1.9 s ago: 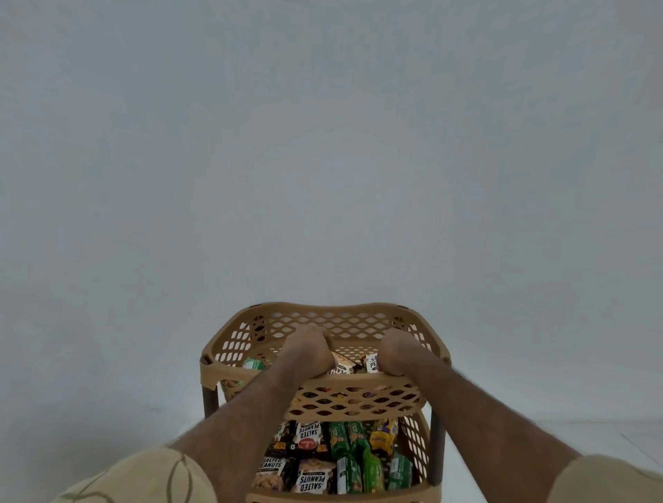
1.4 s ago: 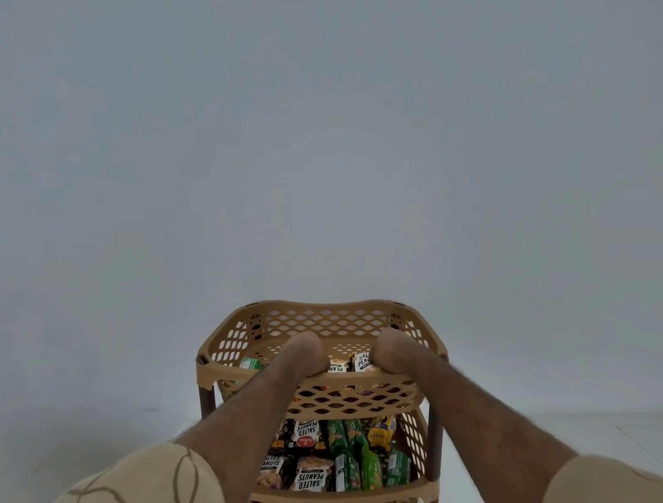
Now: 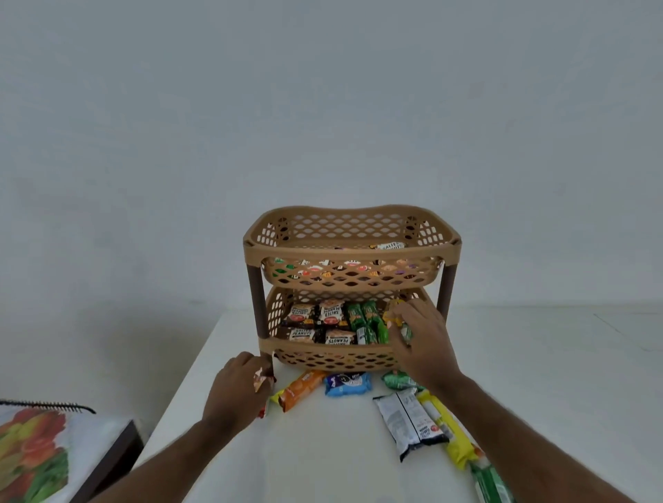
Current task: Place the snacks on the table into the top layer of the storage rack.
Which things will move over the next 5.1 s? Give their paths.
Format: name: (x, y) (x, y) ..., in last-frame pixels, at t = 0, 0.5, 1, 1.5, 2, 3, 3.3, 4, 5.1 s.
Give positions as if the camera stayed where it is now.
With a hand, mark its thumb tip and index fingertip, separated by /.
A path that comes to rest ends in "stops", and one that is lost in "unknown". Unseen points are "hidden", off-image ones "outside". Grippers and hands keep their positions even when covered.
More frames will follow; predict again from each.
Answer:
small red and yellow snack box: (262, 389) (261, 398) (256, 419) (275, 398) (296, 271) (295, 224) (298, 241) (297, 240) (289, 243)
white and black snack pouch: (408, 421) (390, 419) (375, 438) (361, 411) (365, 290) (340, 207) (322, 217) (309, 238) (318, 240)
left hand: (267, 376)/(271, 364) (274, 410)/(268, 388) (272, 440)/(258, 399) (284, 420)/(277, 375) (306, 298)/(303, 242) (302, 237)/(300, 212) (299, 243)/(298, 234) (289, 243)/(291, 245) (324, 324)/(326, 316)
right hand: (392, 324)/(390, 318) (389, 425)/(396, 389) (372, 445)/(397, 398) (359, 423)/(362, 391) (356, 302)/(363, 267) (343, 206)/(356, 200) (319, 214)/(331, 216) (328, 239)/(316, 228) (389, 245)/(385, 245)

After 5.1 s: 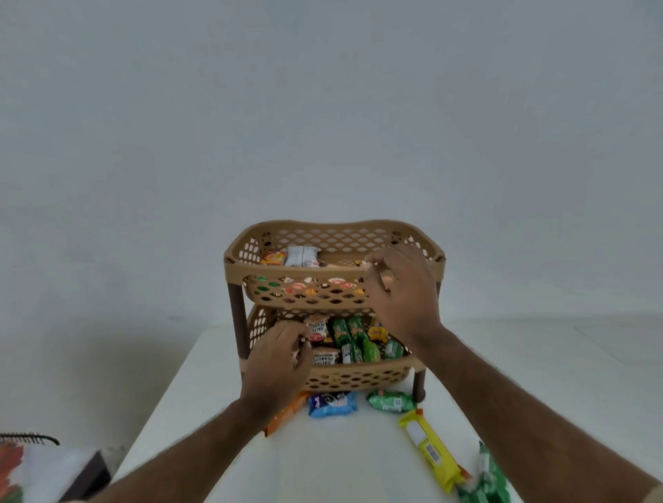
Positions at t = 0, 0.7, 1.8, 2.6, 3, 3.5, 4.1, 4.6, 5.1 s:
orange biscuit pack: (287, 414) (293, 414) (295, 419) (317, 231) (329, 221) (334, 246) (332, 251) (333, 258) (333, 258)
yellow biscuit pack: (432, 450) (417, 432) (349, 437) (370, 248) (383, 225) (370, 221) (348, 256) (354, 258) (354, 258)
left hand: (308, 344)/(310, 336) (292, 425)/(286, 416) (301, 430)/(279, 400) (332, 243)/(318, 235) (340, 229)/(317, 214) (340, 249)/(329, 248) (341, 260)/(337, 250) (343, 223)/(331, 223) (373, 225)/(368, 225)
right hand: (373, 264)/(369, 263) (421, 442)/(420, 408) (345, 452)/(350, 408) (361, 259)/(377, 234) (374, 225)/(395, 202) (360, 224)/(373, 210) (352, 254)/(354, 254) (378, 230)/(372, 228) (415, 218)/(411, 215)

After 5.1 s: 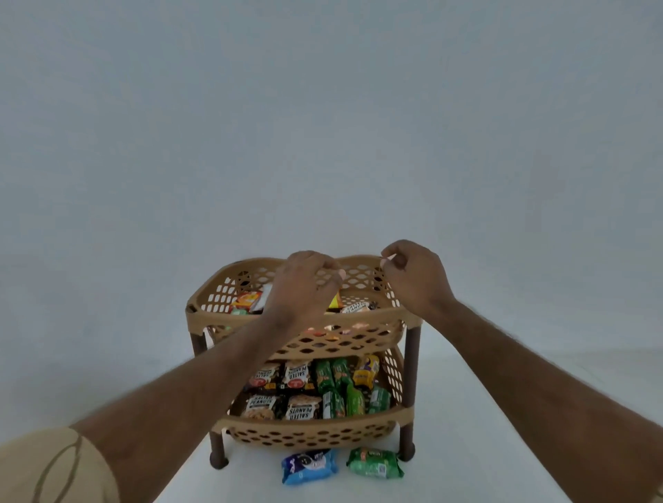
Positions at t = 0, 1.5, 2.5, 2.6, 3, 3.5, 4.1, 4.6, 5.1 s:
blue cookie pack: (309, 466) (313, 488) (293, 461) (294, 427) (303, 298) (331, 256) (357, 279) (365, 294) (355, 294)
green biscuit pack: (375, 464) (372, 468) (340, 456) (336, 421) (349, 293) (375, 280) (376, 320) (382, 314) (381, 310)
left hand: (340, 269)/(337, 268) outside/(306, 480) (298, 482)/(290, 446) (305, 450)/(303, 418) (318, 312)/(300, 290) (344, 265)/(321, 245) (366, 284)/(350, 268) (352, 293)/(353, 292) (349, 284)/(342, 288)
right hand: (386, 260)/(382, 257) (381, 487)/(375, 442) (342, 474)/(337, 449) (338, 441)/(333, 417) (346, 306)/(351, 278) (370, 283)/(370, 242) (375, 307)/(378, 298) (380, 296)/(380, 291) (379, 293)/(378, 288)

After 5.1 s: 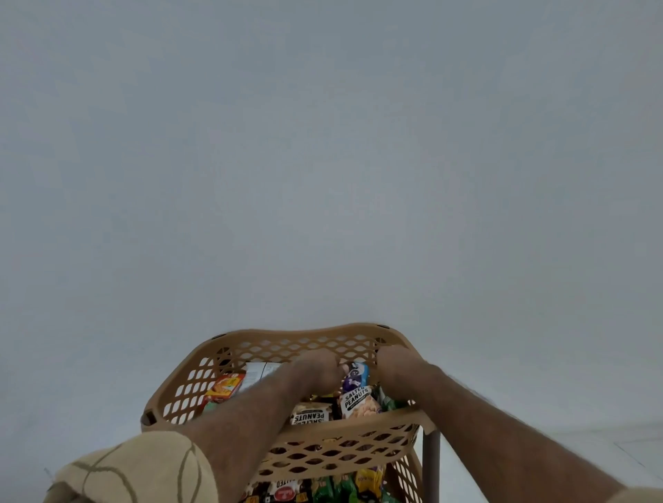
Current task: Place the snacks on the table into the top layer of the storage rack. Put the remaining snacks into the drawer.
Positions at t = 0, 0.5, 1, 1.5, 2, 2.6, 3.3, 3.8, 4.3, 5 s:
left hand: (347, 365)/(339, 367) (299, 378)/(296, 356) outside outside unknown
right hand: (384, 378)/(382, 370) (377, 358)/(375, 358) outside outside outside unknown

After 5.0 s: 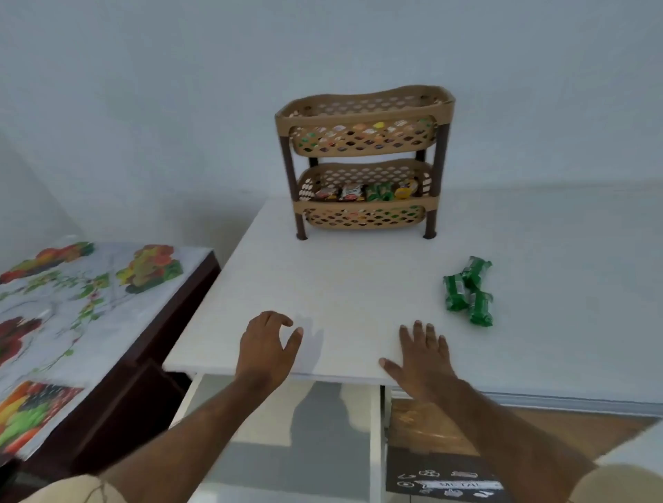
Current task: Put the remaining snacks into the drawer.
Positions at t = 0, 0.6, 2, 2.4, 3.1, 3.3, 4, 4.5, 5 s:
green biscuit pack: (474, 272) (474, 272) (474, 272) (474, 272) (474, 272) (474, 272) (474, 272) (474, 272) (436, 275)
green biscuit pack: (456, 291) (456, 291) (281, 418) (315, 440) (327, 481) (321, 477) stops
green biscuit pack: (481, 308) (481, 302) (324, 414) (333, 479) outside outside (355, 480) stops
left hand: (297, 327)/(290, 325) (439, 290)/(446, 279) (280, 421)/(269, 399) (318, 437)/(308, 416) (320, 474)/(311, 459) (317, 474)/(309, 466) (294, 352)/(298, 354) (278, 315)/(267, 291) (276, 313)/(266, 288)
right hand: (384, 355)/(404, 326) (476, 317)/(470, 294) (316, 421)/(313, 402) (312, 456)/(328, 426) (330, 487)/(340, 455) (331, 488)/(338, 459) (311, 417)/(305, 396) (343, 311)/(340, 309) (444, 276)/(460, 259)

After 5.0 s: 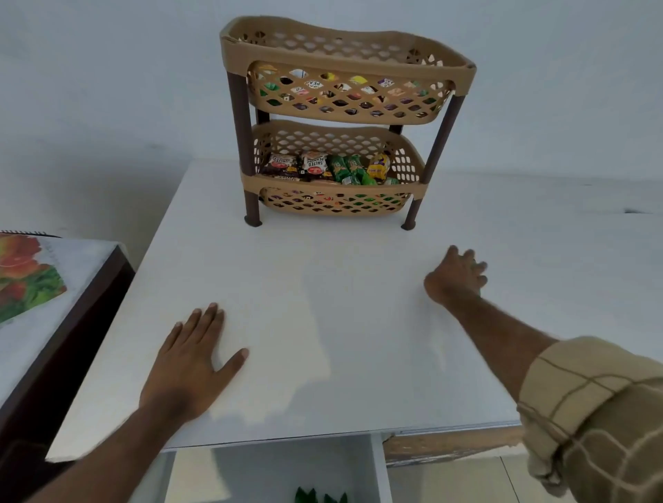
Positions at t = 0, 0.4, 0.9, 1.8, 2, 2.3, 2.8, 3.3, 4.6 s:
green biscuit pack: (429, 280) (397, 283) (314, 360) outside outside outside outside outside hidden
white drawer: (275, 487) (275, 487) (275, 487) (275, 487) (275, 487) (275, 487) outside outside (243, 483)
left hand: (240, 348)/(216, 305) (240, 346)/(215, 304) (242, 353)/(218, 308) (211, 370)/(199, 322) (211, 369)/(199, 322) (212, 371)/(199, 324) (207, 379)/(190, 332) (204, 398)/(183, 347) (198, 398)/(181, 353)
right hand: (440, 282)/(453, 260) (389, 289)/(394, 256) (299, 357)/(318, 325) outside/(272, 488) outside/(278, 483) outside/(270, 480) outside outside (291, 447)/(291, 418)

